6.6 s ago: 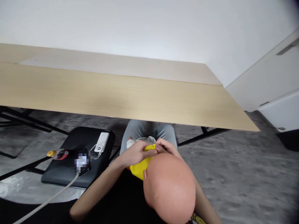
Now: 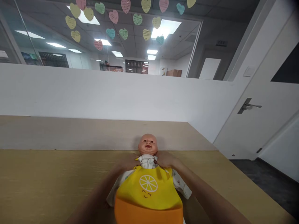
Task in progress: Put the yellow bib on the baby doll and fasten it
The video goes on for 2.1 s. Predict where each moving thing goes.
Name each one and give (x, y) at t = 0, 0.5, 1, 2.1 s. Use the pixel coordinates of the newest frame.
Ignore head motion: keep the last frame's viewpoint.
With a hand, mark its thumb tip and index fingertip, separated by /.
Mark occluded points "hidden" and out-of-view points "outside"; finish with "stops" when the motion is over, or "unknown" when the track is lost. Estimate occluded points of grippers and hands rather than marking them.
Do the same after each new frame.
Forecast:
yellow bib with orange pocket: (149, 196) (149, 192) (147, 188) (146, 182)
right hand: (156, 162)/(156, 164) (155, 162)/(155, 164) (158, 147)/(160, 152) (162, 140)/(164, 145)

